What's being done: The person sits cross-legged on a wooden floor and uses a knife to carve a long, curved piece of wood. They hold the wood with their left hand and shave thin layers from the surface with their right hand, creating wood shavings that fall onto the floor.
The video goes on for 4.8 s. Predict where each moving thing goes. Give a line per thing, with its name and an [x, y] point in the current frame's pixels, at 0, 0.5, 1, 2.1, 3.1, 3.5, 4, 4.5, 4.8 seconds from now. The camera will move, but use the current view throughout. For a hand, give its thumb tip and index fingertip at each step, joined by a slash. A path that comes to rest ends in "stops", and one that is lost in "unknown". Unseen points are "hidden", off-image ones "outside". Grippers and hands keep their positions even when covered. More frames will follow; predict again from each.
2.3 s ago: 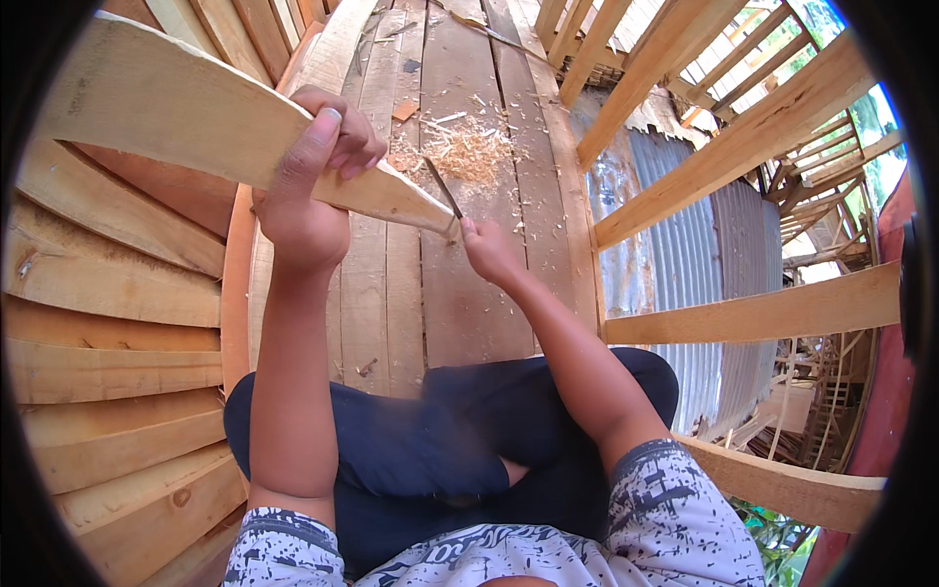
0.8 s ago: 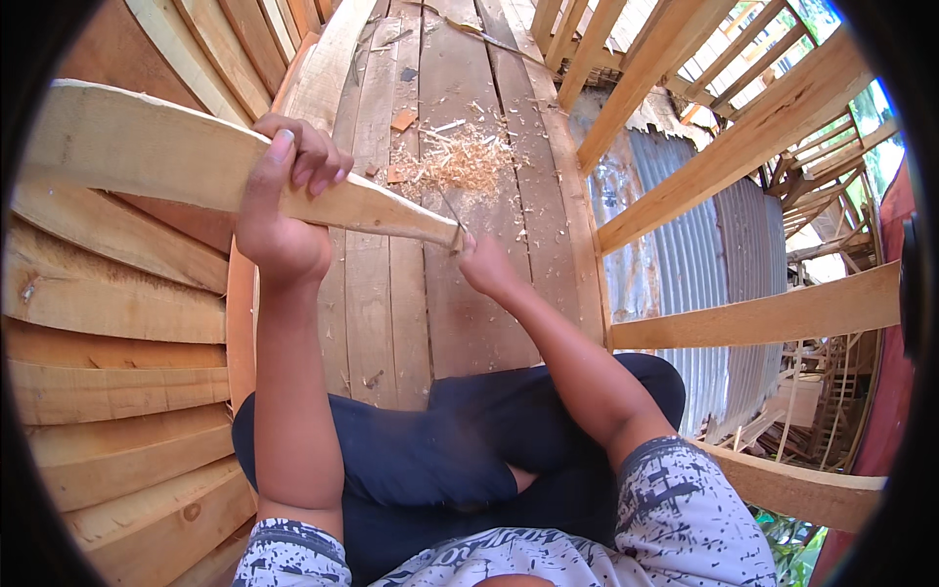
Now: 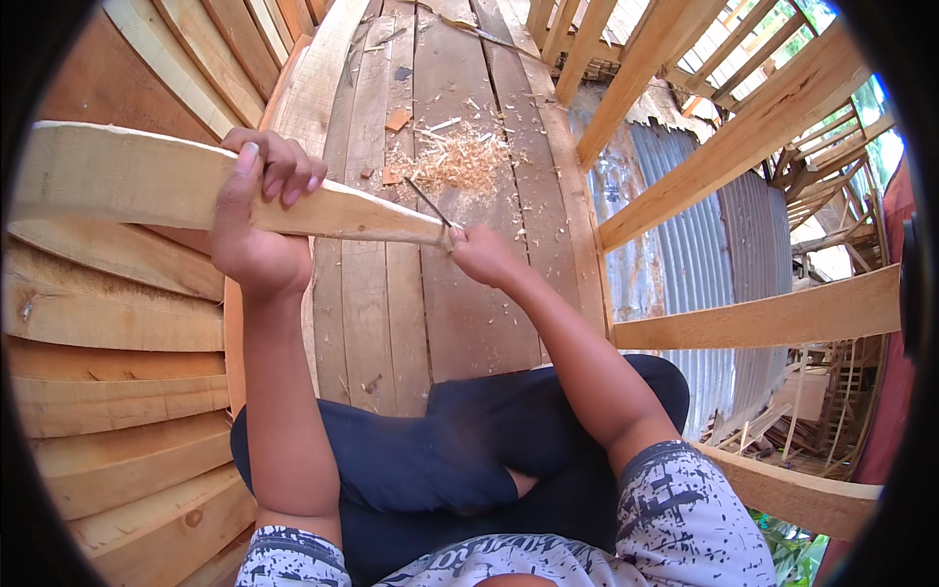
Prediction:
long curved piece of wood: [194, 185] [194, 184] [192, 178] [190, 152] [243, 105] [182, 233] [220, 225] [206, 247] [204, 304]
carving knife: [436, 211] [442, 220] [466, 247] [460, 248] [495, 241] [508, 239] [451, 247] [450, 240] [445, 247]
left hand: [245, 156]/[251, 175] [236, 157]/[244, 178] [253, 159]/[264, 176] [386, 205]/[382, 199] [390, 169]/[378, 167] [306, 218]/[311, 231] [337, 209]/[345, 216] [291, 228]/[277, 167] [259, 237]/[235, 251]
right hand: [444, 233]/[454, 254] [444, 240]/[454, 253] [461, 247]/[472, 252] [474, 262]/[481, 246] [495, 263]/[502, 255] [503, 244]/[503, 250] [450, 259]/[457, 268] stops

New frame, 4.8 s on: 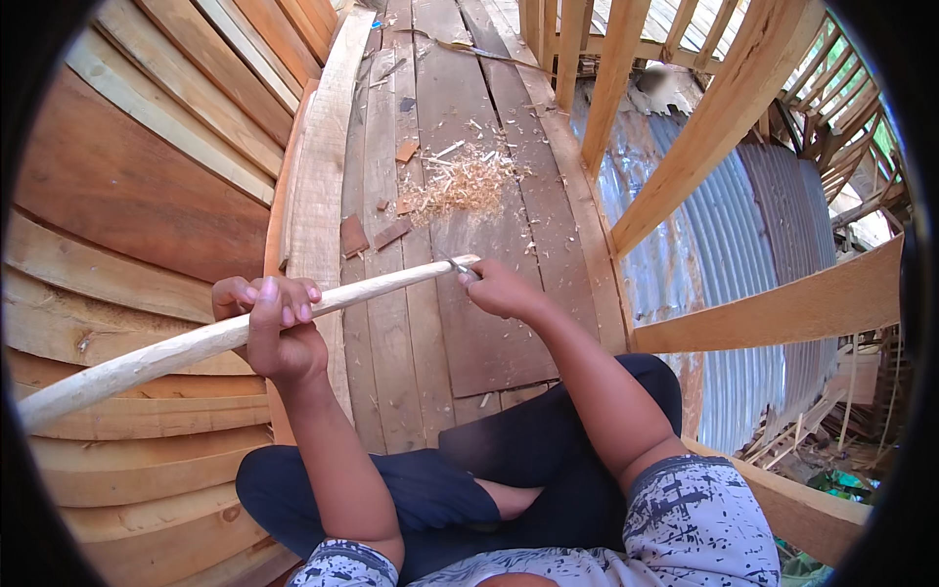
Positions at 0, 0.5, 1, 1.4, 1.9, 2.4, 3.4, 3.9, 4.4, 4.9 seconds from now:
long curved piece of wood: [227, 335] [245, 339] [241, 341] [235, 323] [244, 306] [259, 319] [220, 315] [219, 315] [223, 308] [229, 310]
carving knife: [458, 267] [445, 249] [405, 277] [401, 269] [470, 256] [424, 253] [387, 269] [391, 265] [425, 255] [436, 255]
left hand: [265, 282]/[248, 294] [301, 301]/[276, 306] [289, 286]/[270, 301] [268, 276]/[252, 297] [286, 253]/[263, 277] [305, 257]/[277, 284] [246, 264]/[244, 290] [249, 258]/[248, 291] [245, 257]/[255, 285] [256, 256]/[252, 283]
right hand: [462, 278]/[467, 284] [447, 270]/[453, 293] [432, 276]/[444, 299] [426, 275]/[439, 292] [473, 265]/[485, 282] [445, 264]/[457, 286] [416, 267]/[430, 286] [410, 274]/[425, 293] [420, 269]/[434, 280] [442, 266]/[455, 283]

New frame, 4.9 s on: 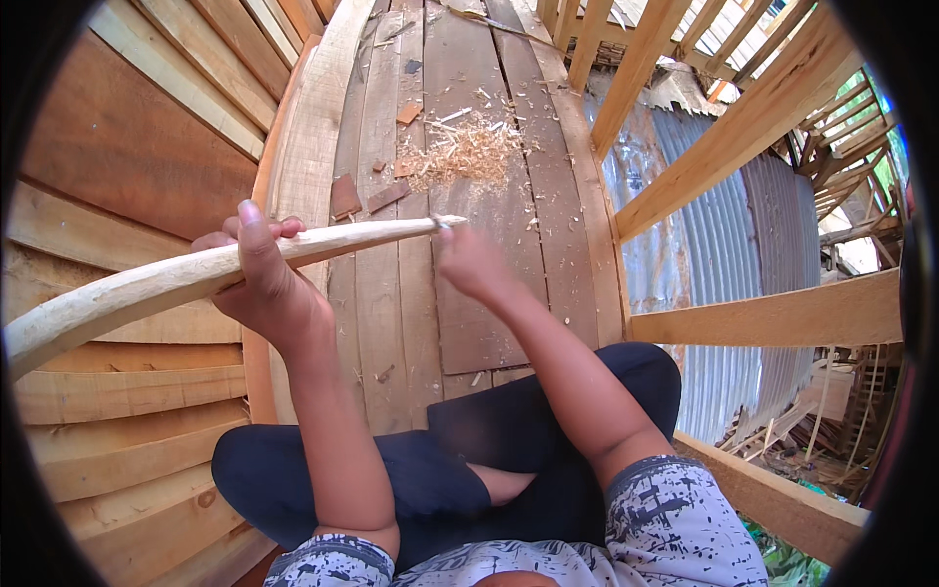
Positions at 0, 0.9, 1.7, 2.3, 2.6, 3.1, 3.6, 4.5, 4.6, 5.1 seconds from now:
long curved piece of wood: [213, 270] [228, 272] [227, 275] [227, 281] [223, 291] [226, 305] [232, 298] [240, 315] [246, 306] [253, 310]
carving knife: [437, 223] [439, 229] [425, 207] [426, 216] [398, 220] [403, 221] [442, 214] [411, 225] [456, 214] [462, 216]
left hand: [250, 207]/[241, 239] [279, 214]/[249, 244] [268, 229]/[237, 237] [258, 242]/[293, 231] [273, 245]/[287, 264] [292, 263]/[296, 277] [293, 262]/[296, 277] [318, 277]/[314, 287] [317, 276]/[314, 286] [329, 278]/[325, 284]
right hand: [443, 235]/[454, 254] [443, 241]/[452, 260] [435, 226]/[440, 246] [429, 227]/[433, 243] [426, 230]/[431, 245] [420, 228]/[426, 247] [441, 222]/[445, 240] [439, 227]/[448, 244] [453, 228]/[461, 244] [453, 229]/[463, 241]

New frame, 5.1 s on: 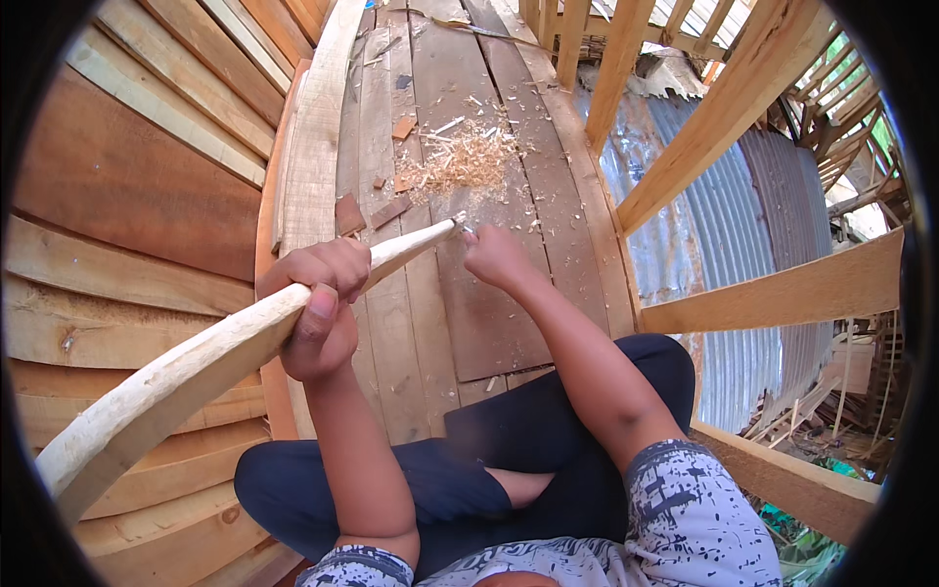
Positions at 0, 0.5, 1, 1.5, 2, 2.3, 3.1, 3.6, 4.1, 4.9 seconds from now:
long curved piece of wood: [257, 330] [241, 318] [231, 314] [238, 313] [212, 313] [217, 307] [225, 335] [229, 334] [199, 341] [245, 326]
carving knife: [461, 225] [445, 223] [444, 222] [449, 221] [427, 227] [448, 220] [422, 238] [408, 241] [432, 225] [438, 218]
left hand: [324, 295]/[323, 301] [282, 291]/[284, 300] [270, 281]/[274, 294] [274, 280]/[281, 294] [242, 268]/[254, 288] [254, 266]/[265, 288] [281, 314]/[291, 313] [293, 299]/[297, 286] [225, 275]/[202, 267] [301, 250]/[292, 283]
right hand: [453, 238]/[465, 249] [441, 239]/[449, 250] [437, 235]/[444, 249] [440, 237]/[446, 252] [430, 241]/[440, 254] [444, 240]/[453, 255] [440, 232]/[457, 258] [444, 230]/[457, 257] [462, 221]/[469, 249] [451, 215]/[451, 248]

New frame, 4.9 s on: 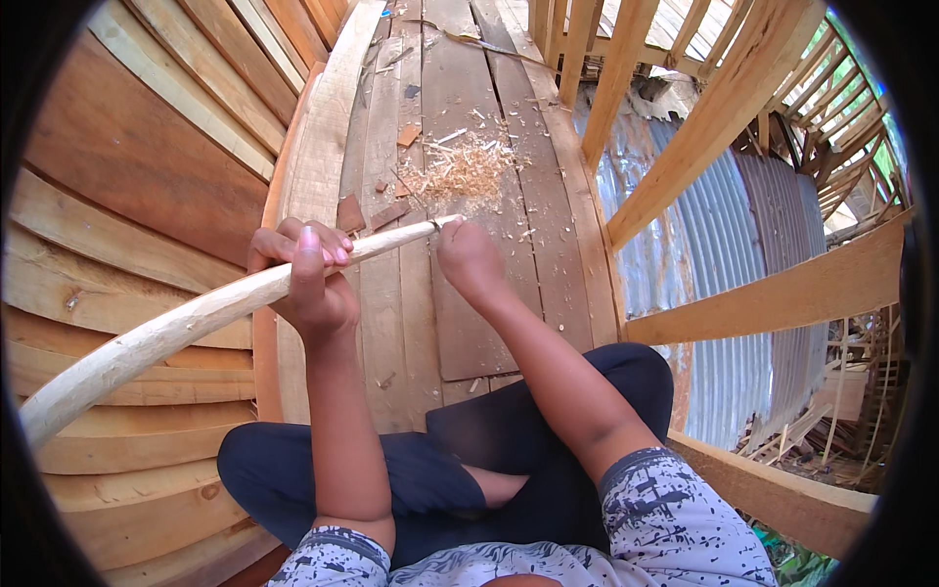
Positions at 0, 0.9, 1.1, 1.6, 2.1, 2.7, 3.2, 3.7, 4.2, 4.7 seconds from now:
long curved piece of wood: [246, 296] [234, 300] [231, 305] [222, 305] [220, 308] [217, 308] [219, 317] [235, 315] [228, 321] [201, 309]
carving knife: [433, 222] [431, 227] [391, 244] [423, 235] [383, 246] [420, 237] [389, 252] [447, 237] [391, 249] [425, 237]
left hand: [304, 233]/[293, 262] [272, 245]/[268, 274] [270, 247]/[266, 281] [262, 249]/[259, 283] [257, 249]/[256, 278] [256, 250]/[253, 283] [261, 266]/[252, 287] [286, 269]/[272, 286] [273, 278]/[257, 286] [240, 275]/[237, 289]
right hand: [445, 219]/[444, 251] [444, 227]/[445, 259] [415, 228]/[421, 269] [430, 246]/[439, 265] [401, 251]/[413, 269] [426, 242]/[439, 260] [404, 259]/[423, 278] [457, 246]/[468, 264] [408, 253]/[428, 271] [438, 244]/[446, 267]

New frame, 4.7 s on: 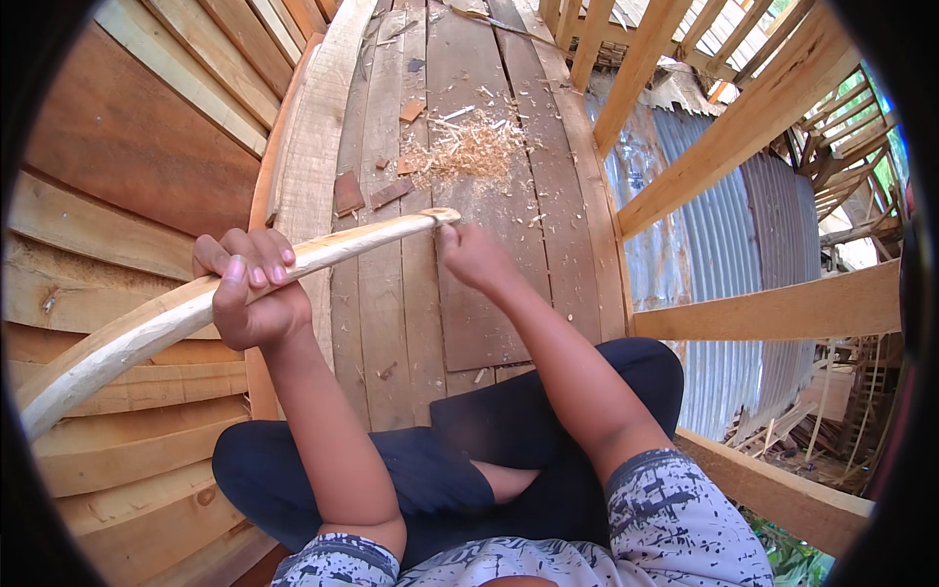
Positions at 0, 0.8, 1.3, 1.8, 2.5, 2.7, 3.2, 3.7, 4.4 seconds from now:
long curved piece of wood: [191, 305] [188, 313] [190, 308] [188, 305] [193, 308] [188, 313] [215, 311] [202, 318] [247, 311]
carving knife: [434, 219] [422, 223] [374, 229] [403, 218] [420, 212] [364, 224] [426, 206] [405, 227] [432, 208]
left hand: [236, 264]/[232, 280] [236, 278]/[230, 284] [233, 271]/[230, 284] [224, 248]/[227, 272] [226, 250]/[234, 276] [225, 257]/[226, 283] [258, 250]/[254, 280] [241, 266]/[241, 289] [294, 260]/[286, 274]
right hand: [448, 226]/[455, 251] [433, 234]/[443, 253] [402, 239]/[415, 262] [410, 224]/[423, 239] [426, 221]/[435, 246] [397, 234]/[416, 257] [440, 222]/[445, 245] [419, 234]/[433, 255] [446, 219]/[453, 238]

